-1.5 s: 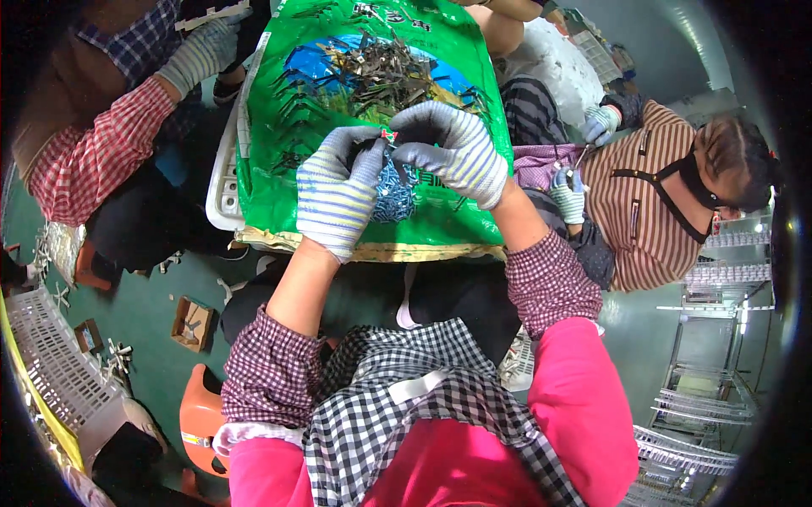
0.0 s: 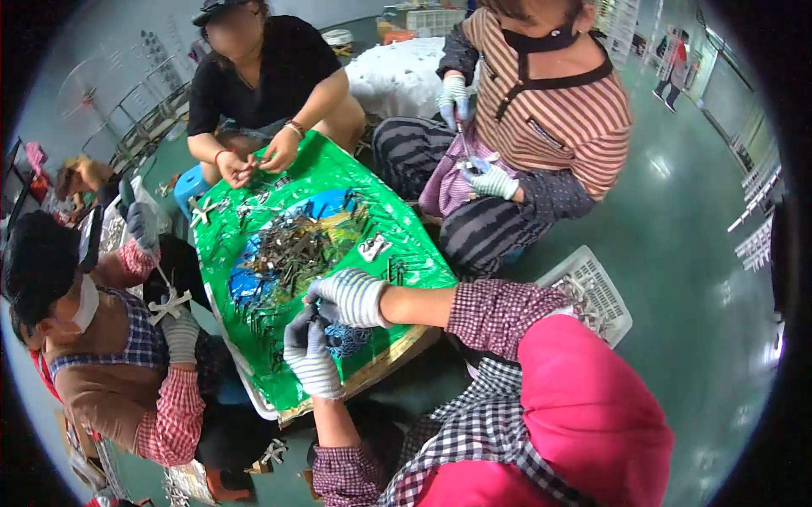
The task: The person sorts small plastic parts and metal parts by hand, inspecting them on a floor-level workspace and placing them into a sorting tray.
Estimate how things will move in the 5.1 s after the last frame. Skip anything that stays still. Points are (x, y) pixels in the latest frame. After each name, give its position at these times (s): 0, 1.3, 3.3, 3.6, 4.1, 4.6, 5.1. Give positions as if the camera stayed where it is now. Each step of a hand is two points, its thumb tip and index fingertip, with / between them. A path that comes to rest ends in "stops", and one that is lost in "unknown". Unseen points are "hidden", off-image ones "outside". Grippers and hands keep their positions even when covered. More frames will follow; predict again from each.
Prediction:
small flat metal strip: hidden hidden hidden (320, 279) (308, 317) (319, 323) (321, 308)
left hand: (314, 322)/(311, 313) (305, 326)/(299, 313) (341, 332)/(336, 323) (321, 314)/(315, 302) (292, 325)/(285, 314) (296, 319)/(294, 316) (313, 314)/(316, 307)
right hand: (321, 312)/(314, 302) (252, 212)/(253, 214) (330, 200)/(328, 197) (324, 257)/(319, 250) (323, 307)/(323, 298) (358, 295)/(356, 290) (327, 300)/(321, 294)

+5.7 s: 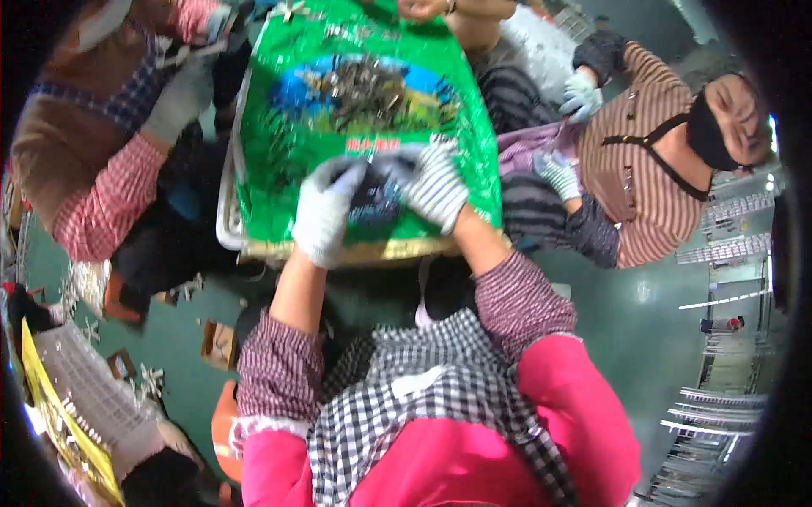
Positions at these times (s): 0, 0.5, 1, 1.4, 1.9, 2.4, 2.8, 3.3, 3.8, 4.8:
small flat metal strip: (373, 167) (385, 181) (360, 174) (367, 168) (363, 177) (402, 136) hidden hidden hidden hidden
left hand: (360, 169)/(364, 163) (362, 169)/(370, 159) (356, 173)/(357, 160) (360, 175)/(361, 162) (360, 178)/(362, 164) (367, 183)/(363, 163) (370, 190)/(370, 173) (374, 192)/(375, 177) (372, 182)/(374, 170) (321, 154)/(323, 156)
right hand: (384, 167)/(379, 158) (384, 171)/(377, 166) (369, 179)/(368, 172) (374, 173)/(375, 161) (373, 181)/(375, 173) (412, 141)/(413, 136) (449, 69)/(453, 66) (425, 70)/(431, 67) (397, 63)/(400, 65) (417, 200)/(417, 190)

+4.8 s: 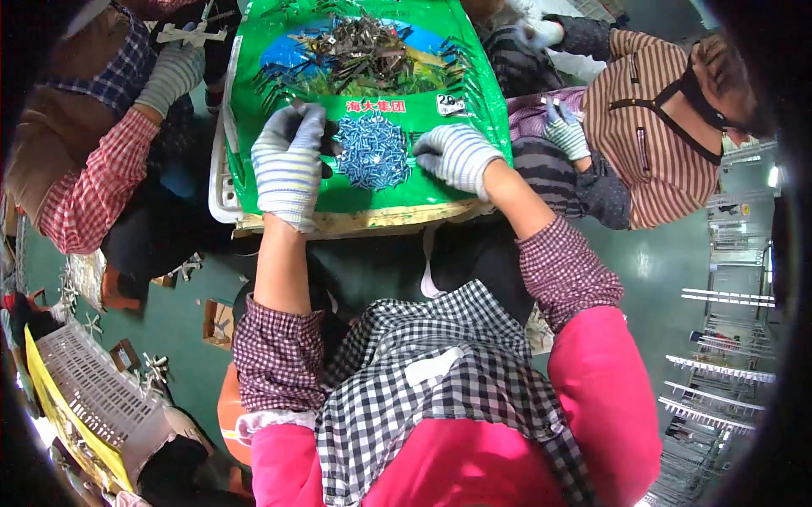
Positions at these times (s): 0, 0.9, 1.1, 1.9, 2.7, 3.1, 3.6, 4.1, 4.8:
small flat metal strip: (327, 139) (374, 140) (375, 152) (382, 151) (378, 147) (373, 135) (348, 107) (294, 49) hidden
left hand: (318, 109)/(320, 112) (364, 121)/(369, 116) (365, 124)/(370, 115) (367, 128)/(374, 117) (362, 124)/(370, 111) (369, 130)/(372, 110) (344, 118)/(333, 90) (380, 138)/(377, 111) (365, 130)/(367, 111)
right hand: (423, 159)/(422, 150) (385, 139)/(385, 134) (380, 143)/(379, 137) (382, 143)/(383, 139) (379, 136)/(381, 131) (375, 130)/(374, 121) (356, 101)/(353, 96) (300, 65)/(303, 57) (305, 56)/(298, 52)

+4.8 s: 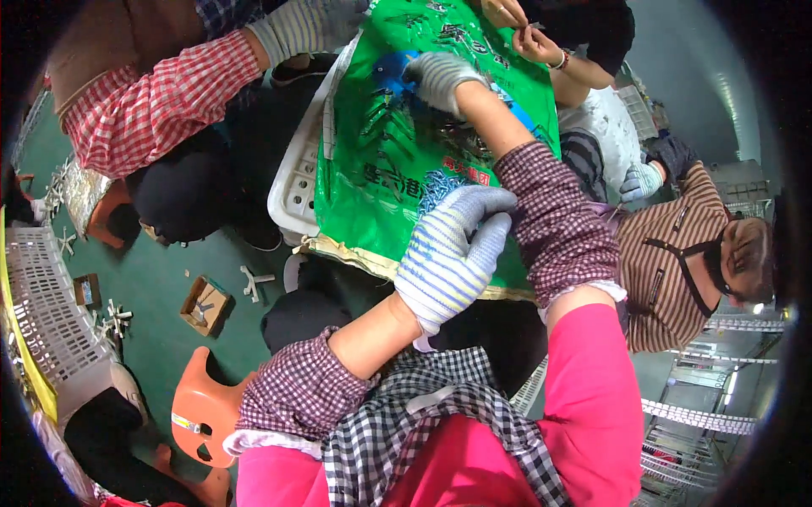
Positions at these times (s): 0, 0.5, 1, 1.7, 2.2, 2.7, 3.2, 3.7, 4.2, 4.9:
small flat metal strip: hidden hidden hidden (449, 176) (463, 199) (468, 218) (481, 225) (475, 240) (473, 217) hidden
left hand: (501, 222)/(507, 205) (494, 209)/(497, 196) (489, 202)/(491, 189) (449, 156)/(447, 144) (467, 185)/(468, 180) (469, 198)/(475, 195) (482, 204)/(488, 198) (486, 209)/(494, 199) (481, 217)/(483, 199) (492, 236)/(490, 216)
right hand: (417, 84)/(409, 75) (477, 84)/(479, 78) (512, 99)/(507, 94) (506, 225)/(507, 211) (491, 221)/(490, 217) (489, 225)/(489, 213) (493, 231)/(490, 222) (484, 227)/(483, 219) (468, 217)/(474, 206) (491, 232)/(491, 225)

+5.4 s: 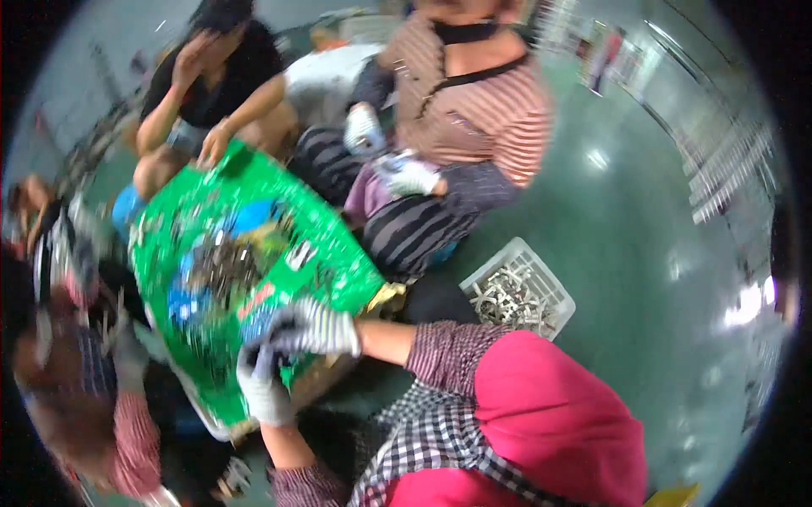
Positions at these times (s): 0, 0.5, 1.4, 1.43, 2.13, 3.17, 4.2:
small flat metal strip: hidden hidden hidden hidden (258, 245) (246, 330) (263, 330)
left hand: (268, 340)/(271, 335) (259, 342)/(257, 332) (195, 354)/(202, 339) (194, 354)/(202, 338) (210, 336)/(218, 324) (232, 323)/(230, 315) (242, 322)/(242, 312)
right hand: (274, 347)/(267, 338) (193, 278)/(192, 269) (228, 237)/(225, 229) (247, 230)/(244, 222) (266, 236)/(261, 230) (294, 287)/(292, 281) (267, 328)/(262, 323)

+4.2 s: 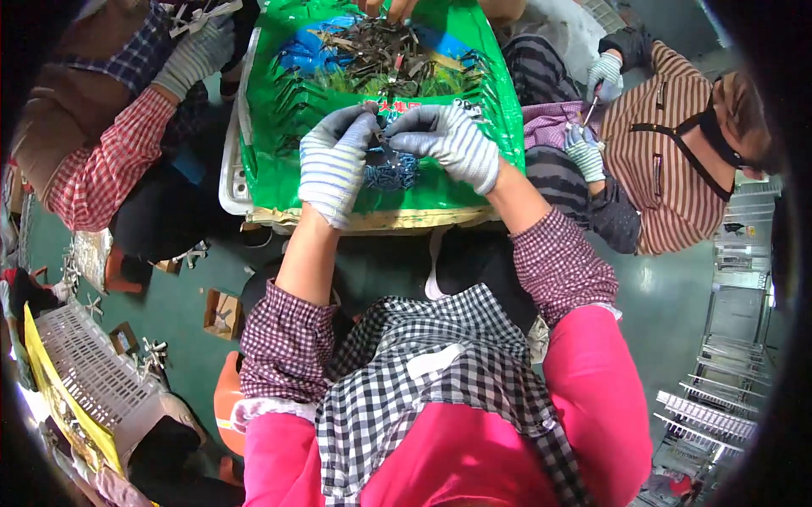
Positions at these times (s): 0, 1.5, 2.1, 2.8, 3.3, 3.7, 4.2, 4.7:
small flat metal strip: (384, 142) (375, 121) hidden hidden hidden hidden hidden hidden
small flat metal strip: hidden hidden hidden hidden hidden (399, 30) (408, 54) (379, 117)
left hand: (371, 117)/(373, 108) (366, 121)/(369, 104) (364, 132)/(362, 110) (408, 143)/(411, 127) (412, 139)/(415, 124) (422, 139)/(424, 125) (407, 120)/(381, 81) (346, 100)/(347, 91)
right hand: (396, 143)/(389, 134) (370, 122)/(365, 110) (300, 15)/(307, 11) (334, 26)/(342, 18) (353, 35)/(342, 29) (400, 23)/(406, 17) (413, 44)/(411, 41) (417, 171)/(429, 150)

